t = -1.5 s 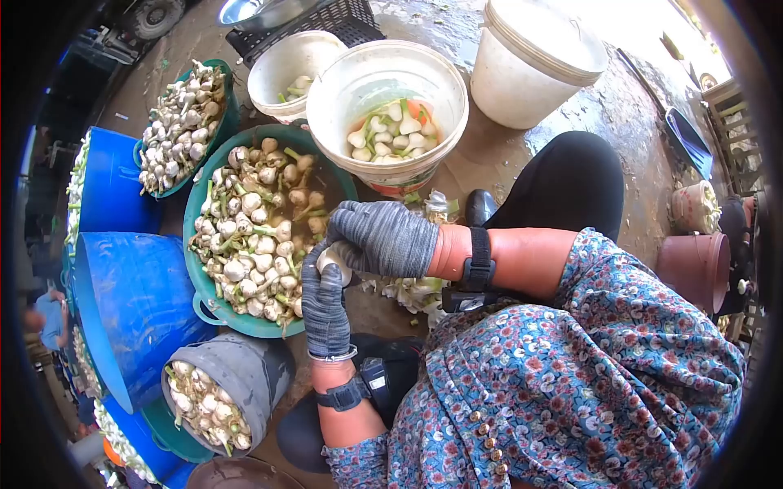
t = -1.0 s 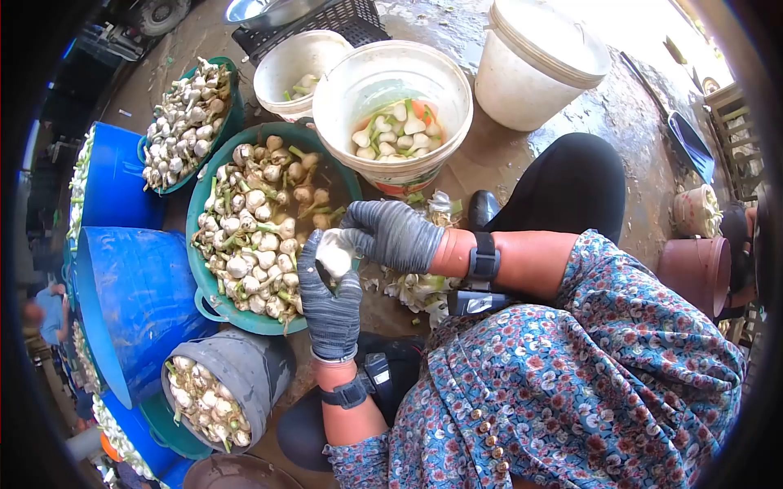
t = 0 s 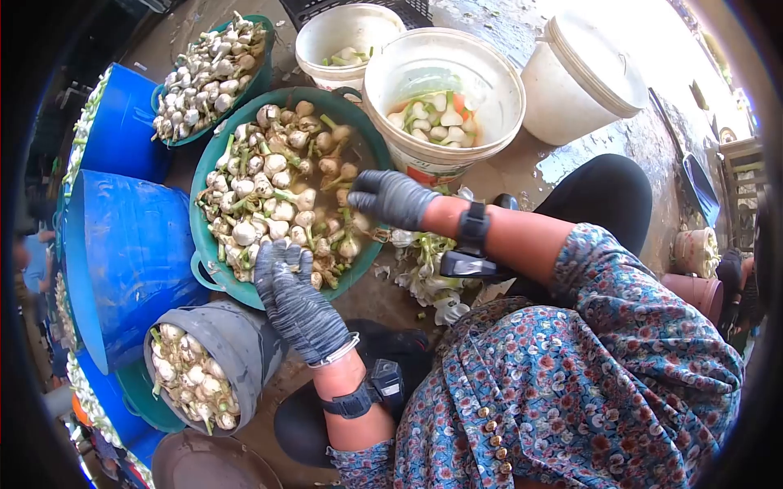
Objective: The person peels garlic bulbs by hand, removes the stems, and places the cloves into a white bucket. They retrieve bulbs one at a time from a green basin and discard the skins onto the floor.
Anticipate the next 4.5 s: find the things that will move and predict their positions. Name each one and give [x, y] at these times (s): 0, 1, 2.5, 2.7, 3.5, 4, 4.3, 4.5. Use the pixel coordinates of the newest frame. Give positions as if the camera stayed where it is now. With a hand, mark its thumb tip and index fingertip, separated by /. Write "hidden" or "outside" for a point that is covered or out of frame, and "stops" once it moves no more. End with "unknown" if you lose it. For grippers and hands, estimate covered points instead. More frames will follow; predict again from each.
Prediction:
garlic bulb with green stem: hidden [356, 215] [368, 228] [374, 232] [393, 244] [385, 239] [381, 230] [397, 246]
left hand: [274, 265]/[265, 243] [359, 222]/[337, 206] [364, 243]/[351, 207] [362, 247]/[363, 207] [411, 254]/[387, 210] [390, 254]/[366, 203] [399, 248]/[373, 214] [400, 252]/[388, 212]
right hand: [356, 195]/[354, 191] [396, 195]/[392, 185] [427, 175]/[427, 171] [413, 198]/[404, 181] [406, 229]/[406, 220] [401, 241]/[406, 232] [397, 232]/[403, 217] [401, 206]/[411, 205]

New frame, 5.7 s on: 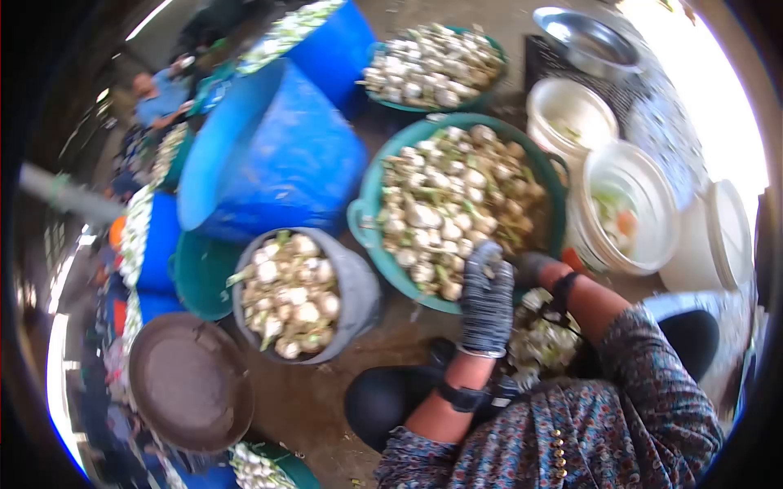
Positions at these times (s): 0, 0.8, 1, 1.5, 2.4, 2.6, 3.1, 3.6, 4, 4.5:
garlic bulb with green stem: hidden [539, 261] [533, 265] [545, 273] [563, 300] [566, 294] [558, 298] [576, 316] [566, 299] [565, 295]
left hand: [502, 263]/[489, 246] [551, 272]/[537, 250] [544, 278]/[525, 253] [558, 291]/[546, 259] [578, 317]/[573, 270] [578, 314]/[574, 269] [563, 312]/[569, 271] [581, 330]/[577, 292] [556, 274]/[566, 277] [566, 299]/[561, 279]
right hand: [508, 287]/[503, 266] [569, 246]/[544, 254] [585, 266]/[582, 252] [581, 262]/[578, 263] [587, 302]/[591, 292] [589, 295]/[592, 285] [581, 298]/[582, 293] [592, 293]/[592, 288] [556, 326]/[545, 314] [578, 295]/[578, 274]

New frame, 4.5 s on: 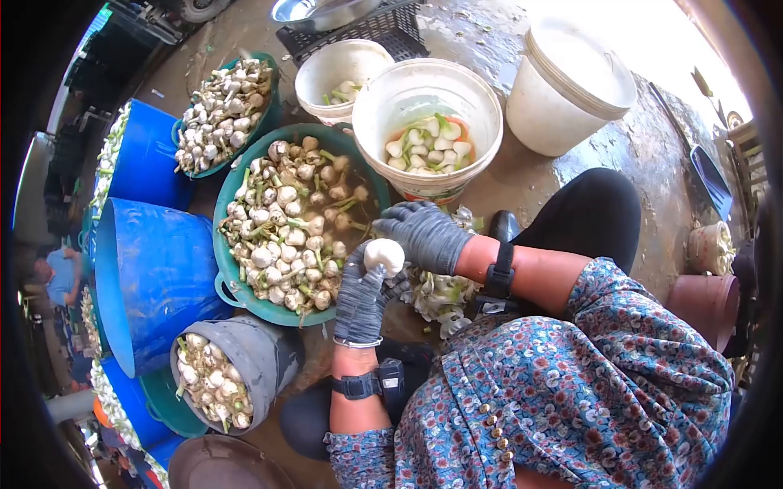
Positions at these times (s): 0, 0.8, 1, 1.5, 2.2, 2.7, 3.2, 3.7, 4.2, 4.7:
garlic bulb with green stem: [384, 256] [400, 222] [386, 232] [390, 243] [380, 269] [383, 252] [347, 250] [440, 98] hidden hidden
left hand: [378, 262]/[370, 244] [380, 265]/[362, 235] [363, 266]/[360, 240] [392, 273]/[369, 246] [402, 278]/[377, 238] [393, 262]/[377, 228] [348, 252]/[337, 232] [291, 270]/[299, 255] [309, 264]/[307, 255] [362, 247]/[353, 233]
right hand: [397, 248]/[384, 228] [401, 206]/[404, 212] [411, 197]/[412, 194] [395, 271]/[384, 266] [392, 258]/[396, 245] [400, 212]/[405, 217] [406, 255]/[416, 257] [359, 167]/[356, 173] [349, 242]/[355, 219] [365, 218]/[363, 215]

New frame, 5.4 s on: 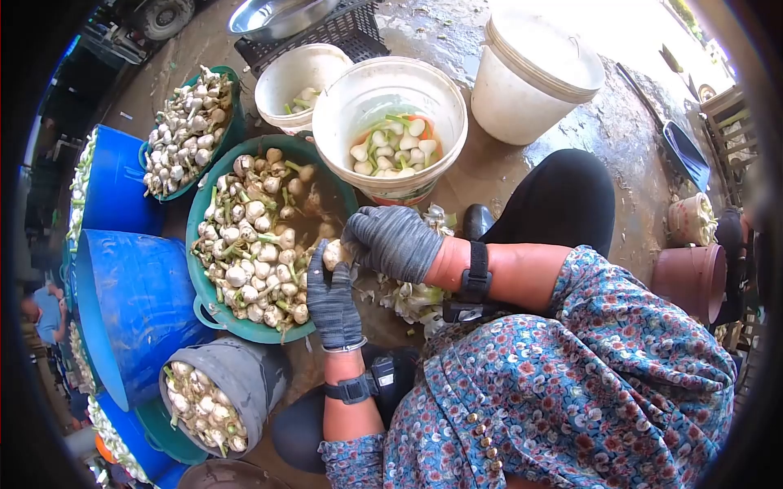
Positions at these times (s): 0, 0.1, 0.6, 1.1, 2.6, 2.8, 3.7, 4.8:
garlic bulb with green stem: [336, 254] [336, 253] [330, 266] [344, 263] [363, 238] [363, 246] [453, 83] [409, 183]
left hand: [341, 264]/[325, 240] [339, 263]/[324, 240] [311, 266]/[321, 240] [335, 260]/[350, 237] [374, 251]/[356, 219] [367, 245]/[357, 223] [331, 230]/[350, 230] [314, 255]/[321, 249]
right hand: [354, 245]/[356, 238] [353, 241]/[356, 235] [367, 226]/[366, 218] [362, 259]/[355, 243] [368, 217]/[373, 214] [374, 209]/[381, 211] [478, 73]/[465, 62] [417, 186]/[408, 180]

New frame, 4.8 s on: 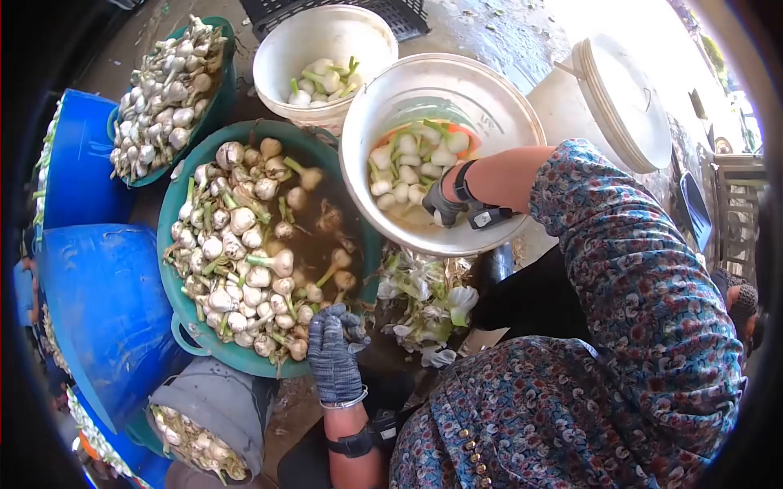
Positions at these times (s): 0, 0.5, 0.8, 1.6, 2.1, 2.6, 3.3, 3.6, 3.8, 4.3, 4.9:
garlic bulb with green stem: [442, 216] [615, 66] hidden hidden hidden hidden hidden hidden hidden hidden hidden
garlic bulb with green stem: hidden hidden [338, 268] [375, 365] [347, 397] [386, 390] [364, 390] [390, 379] [424, 290] hidden hidden
left hand: [332, 318]/[338, 306] [348, 243]/[339, 235] [344, 269]/[341, 259] [381, 367]/[360, 349] [349, 411]/[333, 377] [396, 401]/[373, 367] [360, 391]/[361, 373] [406, 371]/[384, 352] [406, 366]/[392, 340] [339, 372]/[326, 353] [361, 363]/[347, 337]
right hand: [453, 225]/[439, 209] [608, 82]/[605, 59] [646, 177]/[637, 143] [402, 367]/[405, 357] [398, 340]/[393, 325] [401, 387]/[396, 371] [426, 387]/[408, 365] [402, 367]/[393, 348] [442, 287]/[443, 256] [330, 295]/[329, 285] [401, 383]/[384, 359]

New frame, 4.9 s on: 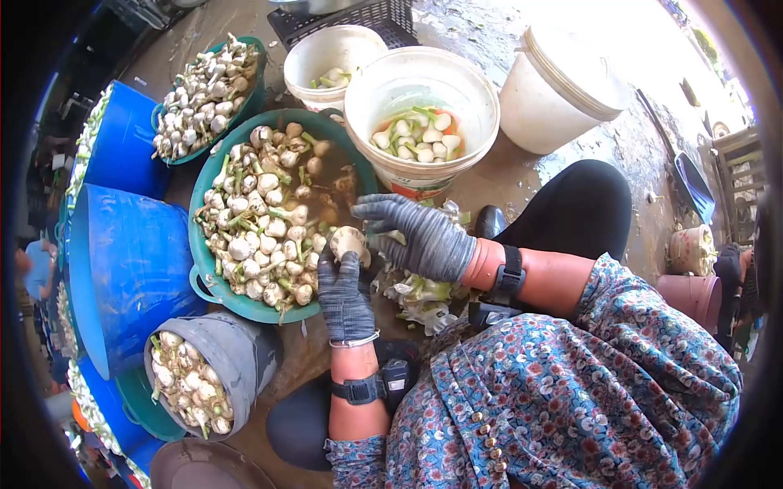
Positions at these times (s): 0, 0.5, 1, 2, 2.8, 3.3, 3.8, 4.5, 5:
garlic bulb with green stem: [347, 243] [357, 241] [351, 256] [365, 264] hidden hidden hidden hidden hidden
garlic bulb with green stem: hidden hidden hidden hidden hidden [336, 184] [346, 231] [371, 222] [404, 220]
left hand: [348, 252]/[339, 237] [364, 250]/[341, 236] [335, 265]/[341, 232] [357, 263]/[355, 240] [379, 274]/[373, 258] [338, 273]/[335, 260] [345, 247]/[339, 230] [371, 236]/[355, 212] [407, 236]/[394, 203]
right hand: [374, 242]/[358, 210] [377, 228]/[384, 224] [377, 238]/[370, 224] [390, 267]/[392, 266] [353, 147]/[364, 135] [336, 204]/[340, 210] [377, 228]/[371, 216] [397, 215]/[402, 214] [444, 193]/[443, 183]

